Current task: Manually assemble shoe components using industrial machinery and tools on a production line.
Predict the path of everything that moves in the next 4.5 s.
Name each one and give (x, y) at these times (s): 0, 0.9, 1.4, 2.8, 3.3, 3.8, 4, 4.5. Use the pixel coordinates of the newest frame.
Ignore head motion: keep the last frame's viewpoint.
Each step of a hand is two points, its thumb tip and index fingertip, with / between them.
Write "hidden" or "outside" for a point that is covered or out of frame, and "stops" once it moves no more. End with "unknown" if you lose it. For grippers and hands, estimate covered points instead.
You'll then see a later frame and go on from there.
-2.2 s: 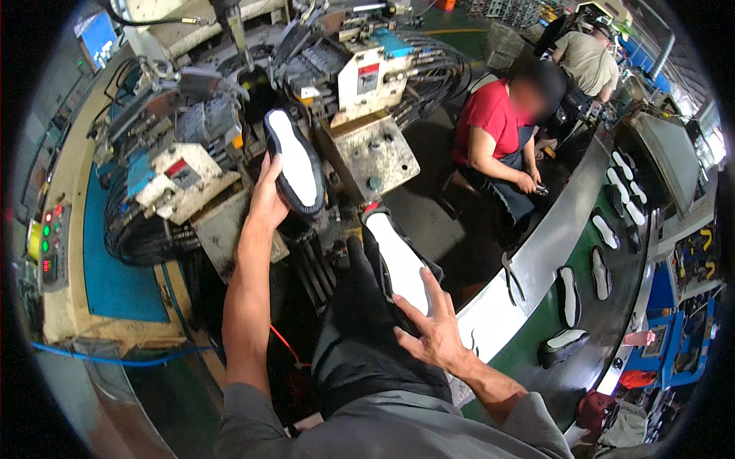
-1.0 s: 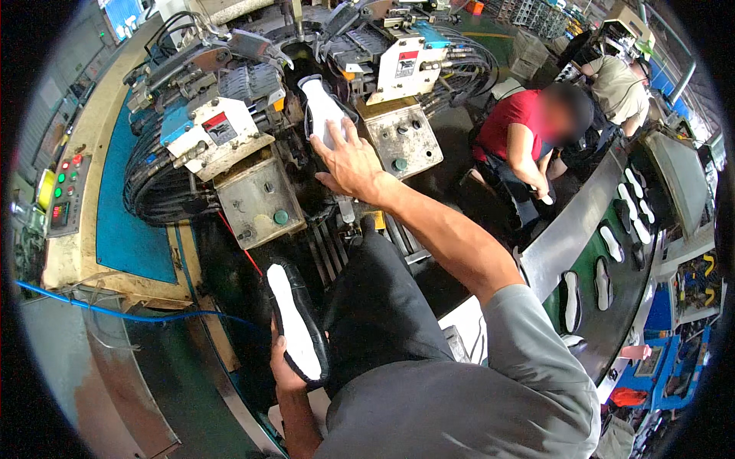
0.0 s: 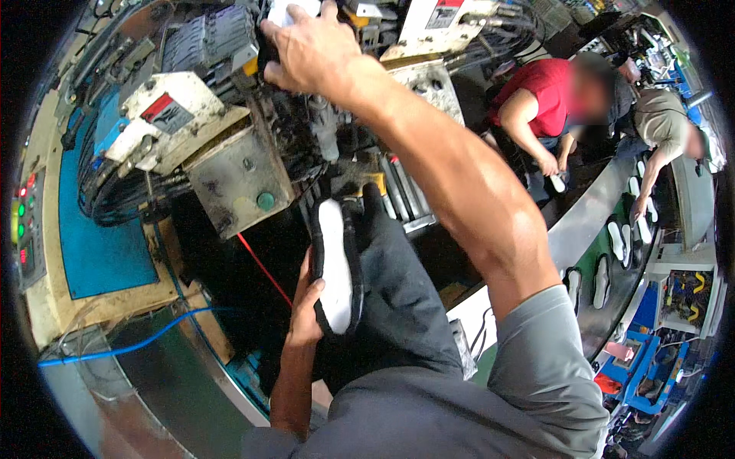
black shoe with white insole: (335, 266) (469, 350) (457, 387) (398, 375) (180, 360) hidden hidden hidden
black shoe with white insole: (292, 14) (361, 146) stops
left hand: (322, 282)/(317, 245) (370, 316)/(397, 308) (401, 361)/(379, 303) (370, 351)/(358, 306) (197, 359)/(174, 355) (310, 284)/(310, 271) (331, 287)/(330, 272) (414, 288)/(415, 274)
right hand: (270, 66)/(275, 30) (393, 326)/(386, 281) (412, 325)/(418, 264) (384, 256)/(364, 240) (414, 293)/(405, 283) (517, 337)/(518, 332) (550, 358)/(549, 368) (542, 364)/(531, 366)

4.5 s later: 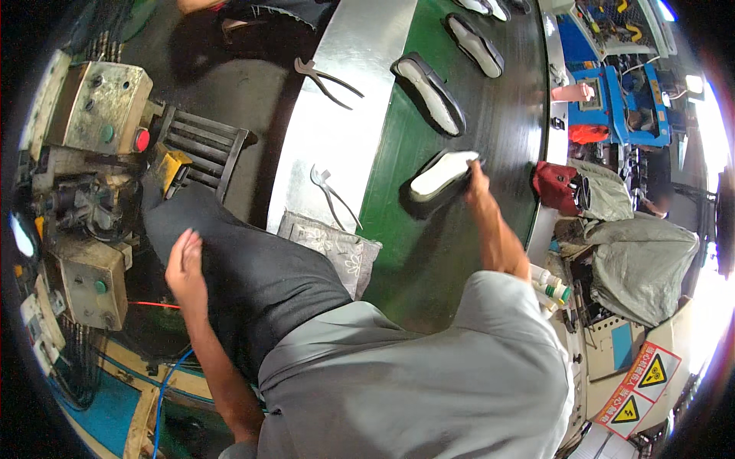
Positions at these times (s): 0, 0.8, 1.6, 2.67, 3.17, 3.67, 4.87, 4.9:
black shoe with white insole: (444, 176) (185, 310) (195, 323) (207, 283) (204, 286) (207, 280) (155, 337) (154, 337)
left hand: (192, 246)/(189, 231) (134, 321)/(117, 272) (149, 319)/(128, 286) (156, 253)/(149, 231) (177, 274)/(154, 248) (164, 266)/(157, 244) (161, 404)/(110, 341) (165, 396)/(115, 344)
right hand: (469, 158)/(463, 166) (284, 321)/(254, 272) (173, 330)/(136, 284) (163, 266)/(152, 225) (163, 267)/(151, 231) (165, 259)/(157, 229) (225, 316)/(161, 292) (224, 309)/(157, 293)

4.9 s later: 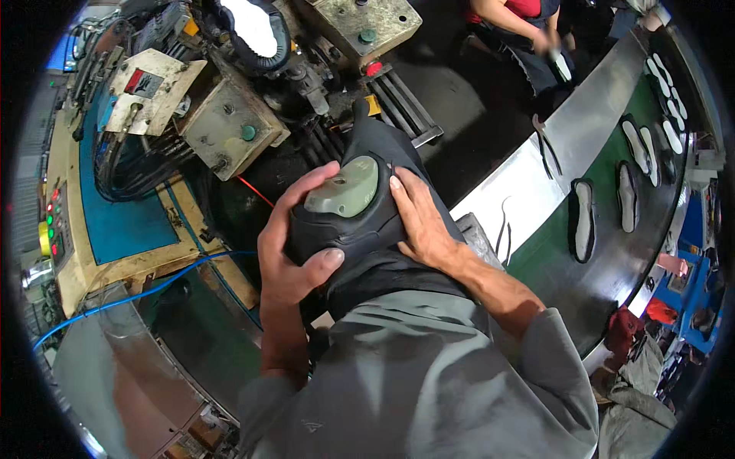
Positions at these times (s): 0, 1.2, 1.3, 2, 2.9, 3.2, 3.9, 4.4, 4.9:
black shoe with white insole: (349, 204) (379, 162) (379, 162) (371, 152) (369, 185) (370, 185) (364, 188) stops
silver lasting pliers: (504, 228) (504, 228) (504, 228) (504, 228) (511, 213) (422, 172) (361, 181) (370, 178) (341, 147)
left hand: (342, 256)/(318, 171) (366, 195)/(369, 165) (366, 194)/(368, 164) (344, 160)/(342, 147) (386, 216)/(349, 185) (379, 209)/(343, 188) (373, 206)/(335, 187) (353, 184)/(341, 180) (356, 187)/(337, 181)
right hand: (395, 240)/(388, 178) (392, 224)/(369, 185) (392, 224)/(369, 185) (369, 222)/(362, 185) (514, 217)/(513, 214) (433, 185)/(438, 198) (385, 189)/(401, 179) (395, 187)/(413, 180) (361, 169)/(380, 164)

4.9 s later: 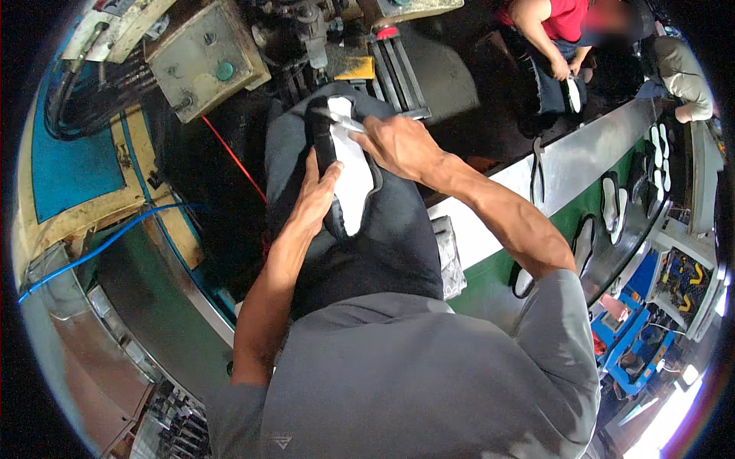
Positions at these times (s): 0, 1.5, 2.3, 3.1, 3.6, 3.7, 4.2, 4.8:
black shoe with white insole: (347, 164) (354, 164) (347, 163) (355, 173) (360, 162) (361, 165) (367, 166) (374, 168)
silver lasting pliers: (345, 122) (355, 191) (357, 192) (418, 191) (377, 190) (380, 195) (363, 181) (396, 168)
left hand: (339, 162)/(317, 146) (343, 197)/(321, 169) (366, 232)/(319, 175) (360, 156)/(353, 132) (366, 213)/(330, 169) (363, 214)/(332, 168) (357, 194)/(334, 157) (368, 186)/(343, 146)
right hand: (354, 146)/(374, 144) (369, 202)/(388, 191) (368, 208)/(388, 200) (421, 206)/(427, 201) (393, 198)/(407, 187) (393, 203)/(410, 196) (384, 193)/(401, 189) (397, 182)/(416, 182)

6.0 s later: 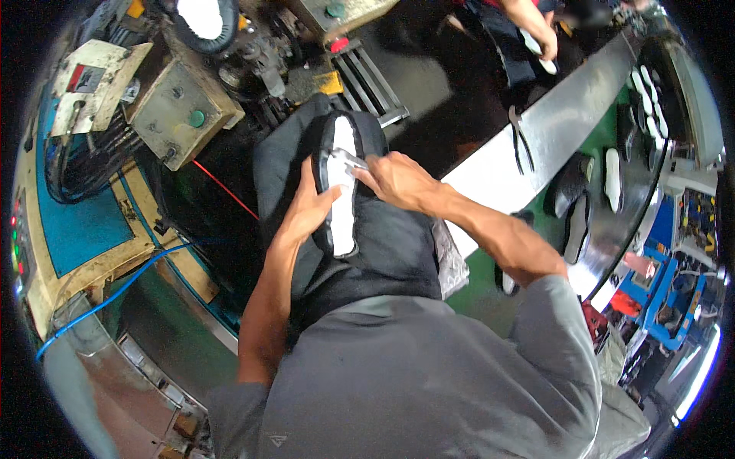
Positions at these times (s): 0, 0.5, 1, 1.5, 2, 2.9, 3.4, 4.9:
black shoe with white insole: (203, 20) (203, 20) (203, 20) outside hidden (186, 233) (222, 157) hidden
black shoe with white insole: (340, 184) (327, 184) (353, 253) (369, 125) hidden outside hidden outside
silver lasting pliers: (351, 162) (419, 165) hidden hidden hidden hidden hidden (476, 231)
left hand: (347, 184)/(323, 151) (336, 202)/(318, 162) (350, 252)/(378, 215) (186, 17)/(201, 13) (158, 189)/(178, 123) (254, 245)/(245, 202) (266, 218)/(266, 190) (359, 200)/(363, 209)
right hand: (360, 171)/(378, 169) (428, 193)/(437, 185) (422, 258)/(367, 234) (399, 205)/(407, 146) (235, 6)/outside (207, 42)/(181, 8) outside (521, 284)/(532, 279)

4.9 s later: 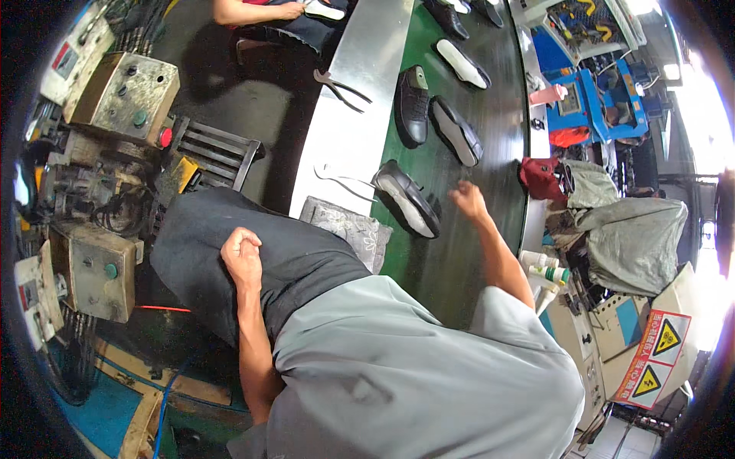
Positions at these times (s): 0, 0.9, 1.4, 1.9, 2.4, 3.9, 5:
black shoe with white insole: hidden hidden hidden hidden hidden (50, 284) (120, 314)
black shoe with white insole: (408, 199) (255, 240) (237, 270) (249, 256) (230, 250) hidden hidden
left hand: (246, 240)/(251, 244) (212, 201)/(209, 183) (197, 245)/(194, 230) (211, 225)/(211, 213) (195, 225)/(192, 219) (77, 320)/(68, 273) (171, 336)/(161, 310)
right hand: (447, 194)/(455, 181) (251, 234)/(247, 192) (208, 248)/(200, 227) (227, 234)/(228, 211) (294, 279)/(252, 263) (78, 205)/(54, 189) (47, 202)/(32, 188)

